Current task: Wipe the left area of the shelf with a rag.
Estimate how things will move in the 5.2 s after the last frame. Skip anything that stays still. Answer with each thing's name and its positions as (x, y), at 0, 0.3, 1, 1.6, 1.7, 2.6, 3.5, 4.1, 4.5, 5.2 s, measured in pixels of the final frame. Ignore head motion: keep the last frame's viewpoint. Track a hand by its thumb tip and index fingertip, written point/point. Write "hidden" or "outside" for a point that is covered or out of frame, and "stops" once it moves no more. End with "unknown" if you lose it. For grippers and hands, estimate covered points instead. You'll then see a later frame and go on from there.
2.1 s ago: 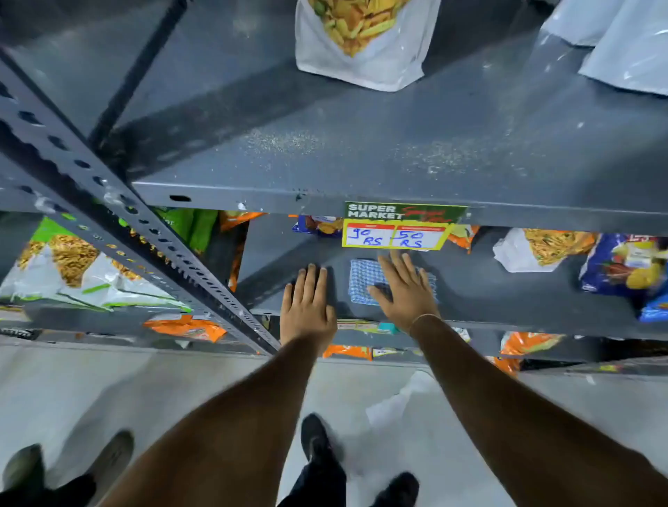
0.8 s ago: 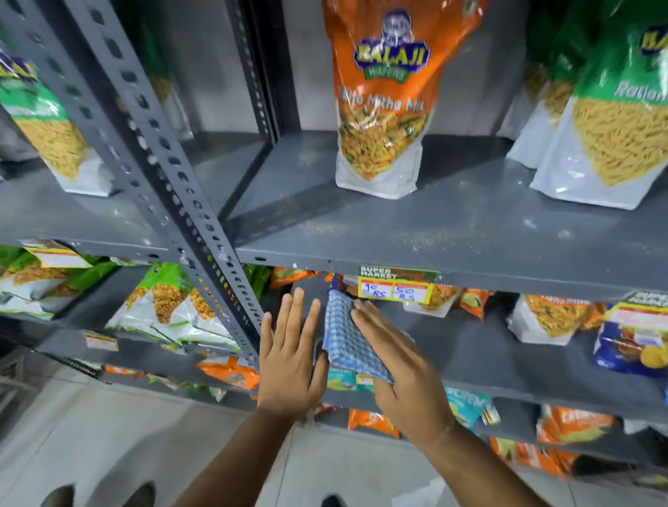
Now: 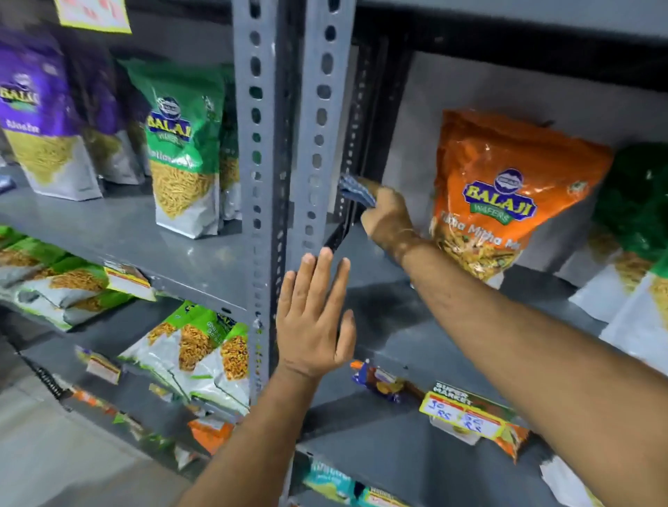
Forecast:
blue checkered rag: (358, 191) (364, 213) (357, 227) (349, 266) (345, 260) (347, 274) (350, 283) (393, 314) (397, 340) (398, 418)
left hand: (346, 304)/(339, 256) (347, 307)/(344, 257) (340, 304)/(337, 256) (343, 305)/(334, 256) (344, 304)/(335, 256) (349, 313)/(330, 263) (344, 314)/(320, 264) (344, 320)/(316, 269) (342, 319)/(316, 269) (329, 322)/(312, 270)
right hand: (374, 219)/(351, 188) (376, 224)/(371, 217) (367, 234)/(361, 225) (353, 268)/(344, 244) (358, 268)/(346, 243) (347, 281)/(326, 259) (351, 291)/(336, 268) (411, 325)/(391, 309) (403, 354)/(371, 332) (435, 413)/(407, 393)

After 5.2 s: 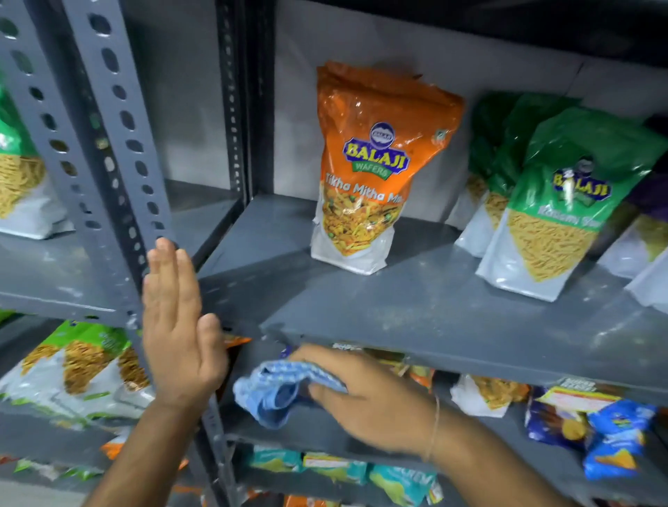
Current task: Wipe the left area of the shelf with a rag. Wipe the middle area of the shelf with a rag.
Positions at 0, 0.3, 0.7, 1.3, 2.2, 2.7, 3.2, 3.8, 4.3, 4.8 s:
blue checkered rag: (284, 389) (487, 280) (479, 240) (411, 213) (423, 240) (416, 258) (450, 236) (416, 308) (452, 302) (420, 293)
left hand: (204, 307)/(173, 254) (315, 306)/(296, 247) (323, 290)/(306, 255) (320, 296)/(310, 268) (322, 294)/(311, 270) (319, 296)/(309, 273) (317, 296)/(309, 273) (317, 298)/(309, 273) (321, 300)/(313, 270) (313, 299)/(311, 269)
right hand: (323, 374)/(290, 362) (484, 271)/(479, 255) (484, 226)/(474, 206) (420, 220)/(412, 209) (424, 238)/(412, 234) (421, 262)/(408, 251) (449, 245)/(434, 228) (424, 314)/(401, 290) (450, 308)/(438, 281) (439, 301)/(423, 288)

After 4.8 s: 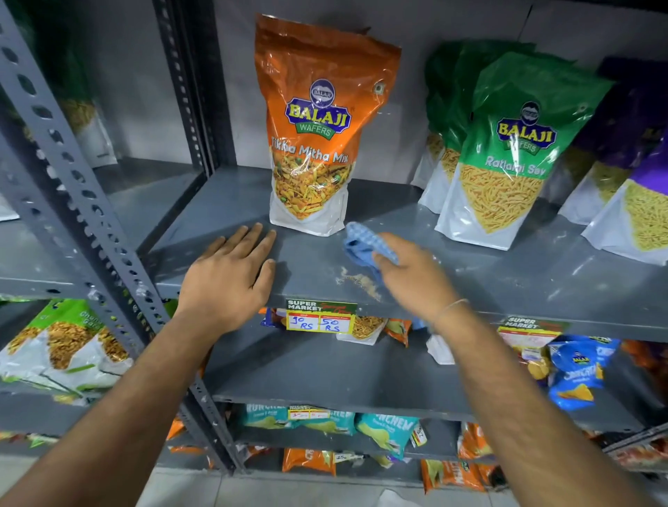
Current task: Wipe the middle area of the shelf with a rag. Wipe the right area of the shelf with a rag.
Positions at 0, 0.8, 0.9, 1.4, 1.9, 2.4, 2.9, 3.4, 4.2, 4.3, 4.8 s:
blue checkered rag: (369, 249) (347, 272) (376, 241) (347, 261) (345, 267) (325, 298) (410, 251) (647, 228) (516, 196) (512, 192) (537, 216)
left hand: (267, 261)/(267, 234) (261, 260)/(258, 234) (261, 259)/(258, 234) (259, 260)/(257, 235) (258, 259)/(257, 236) (259, 260)/(257, 238) (295, 249)/(297, 222) (474, 273)/(456, 243) stops
right hand: (387, 254)/(372, 244) (378, 280)/(345, 245) (388, 253)/(368, 223) (370, 267)/(347, 239) (368, 284)/(340, 251) (332, 319)/(295, 283) (423, 273)/(409, 233) (653, 242)/(648, 216) (526, 206)/(516, 191) (516, 202)/(510, 190) (543, 213)/(537, 212)

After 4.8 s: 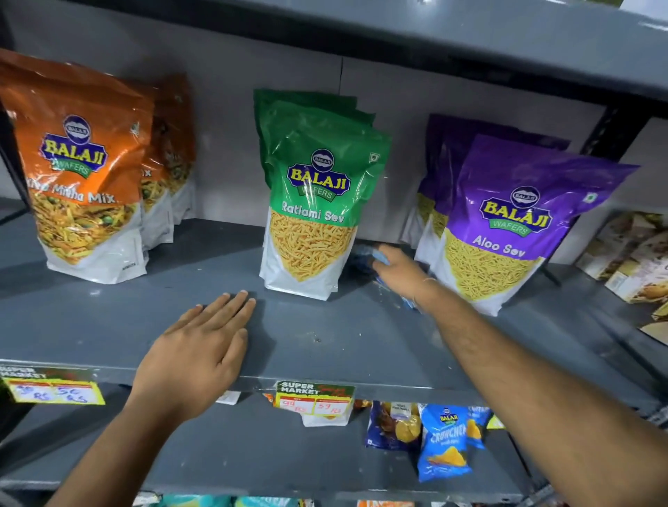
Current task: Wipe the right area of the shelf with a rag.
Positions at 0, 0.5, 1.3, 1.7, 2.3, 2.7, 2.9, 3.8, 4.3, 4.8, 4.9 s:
blue checkered rag: (372, 262) (362, 264) (369, 278) (379, 308) (360, 330) (377, 318) (352, 328) (313, 317) (317, 332) (261, 355) (242, 380)
left hand: (238, 330)/(250, 298) (237, 331)/(250, 298) (236, 333)/(248, 301) (237, 333)/(249, 301) (238, 334)/(251, 297) (225, 317)/(238, 290) (209, 327)/(226, 293) (202, 333)/(214, 298) (207, 330)/(215, 294) stops
right hand: (377, 259)/(371, 259) (367, 271)/(367, 273) (373, 286)/(363, 272) (382, 308)/(367, 292) (348, 331)/(343, 300) (378, 321)/(371, 303) (345, 331)/(339, 301) (325, 320)/(315, 302) (311, 337)/(310, 307) (251, 366)/(240, 341) (249, 390)/(234, 373)

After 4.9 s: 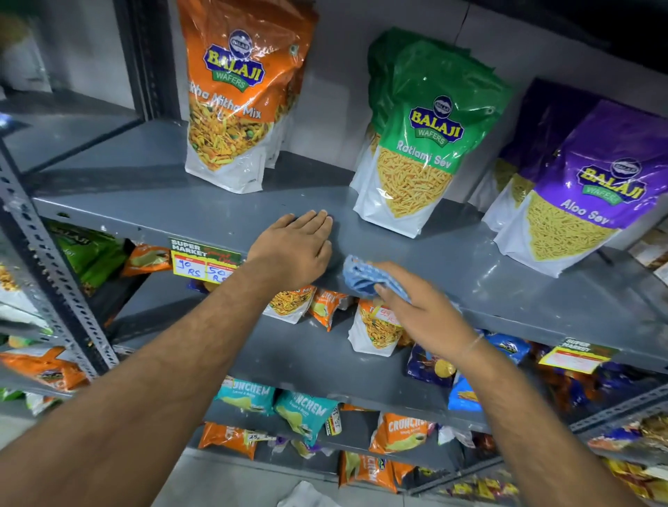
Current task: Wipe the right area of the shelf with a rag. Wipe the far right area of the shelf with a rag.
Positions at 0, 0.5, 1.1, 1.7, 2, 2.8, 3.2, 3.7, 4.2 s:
blue checkered rag: (371, 279) (374, 269) (362, 290) (365, 279) (517, 301) (604, 233) (617, 251) (595, 277) (587, 257)
left hand: (326, 240)/(328, 213) (326, 240)/(328, 212) (327, 241)/(327, 214) (322, 243)/(324, 219) (323, 243)/(321, 222) (493, 290)/(478, 270) (495, 292)/(484, 273) (493, 293)/(477, 275) (509, 286)/(492, 259)
right hand: (377, 287)/(364, 273) (368, 285)/(352, 255) (364, 296)/(349, 264) (366, 288)/(356, 263) (524, 303)/(512, 283) (599, 242)/(592, 228) (571, 235)/(558, 229) (584, 278)/(572, 271) (578, 261)/(568, 250)

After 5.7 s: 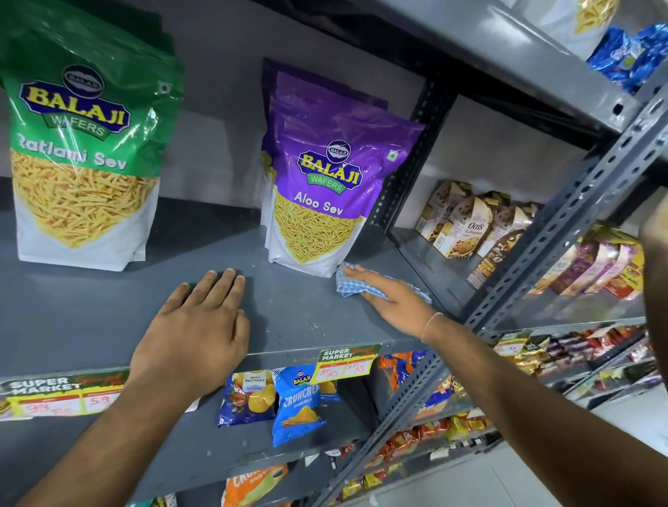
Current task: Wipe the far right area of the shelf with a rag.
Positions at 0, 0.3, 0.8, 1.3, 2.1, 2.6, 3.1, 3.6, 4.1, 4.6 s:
blue checkered rag: (365, 284) (393, 272) (363, 300) (348, 308) (329, 316) (336, 302) (319, 295) (332, 315) (295, 334) (358, 272)
right hand: (364, 297)/(347, 275) (397, 280)/(385, 263) (373, 305)/(364, 286) (340, 317)/(331, 286) (319, 327)/(308, 295) (324, 308)/(313, 281) (328, 304)/(314, 282) (346, 319)/(327, 294) (314, 346)/(291, 313) (360, 282)/(342, 262)

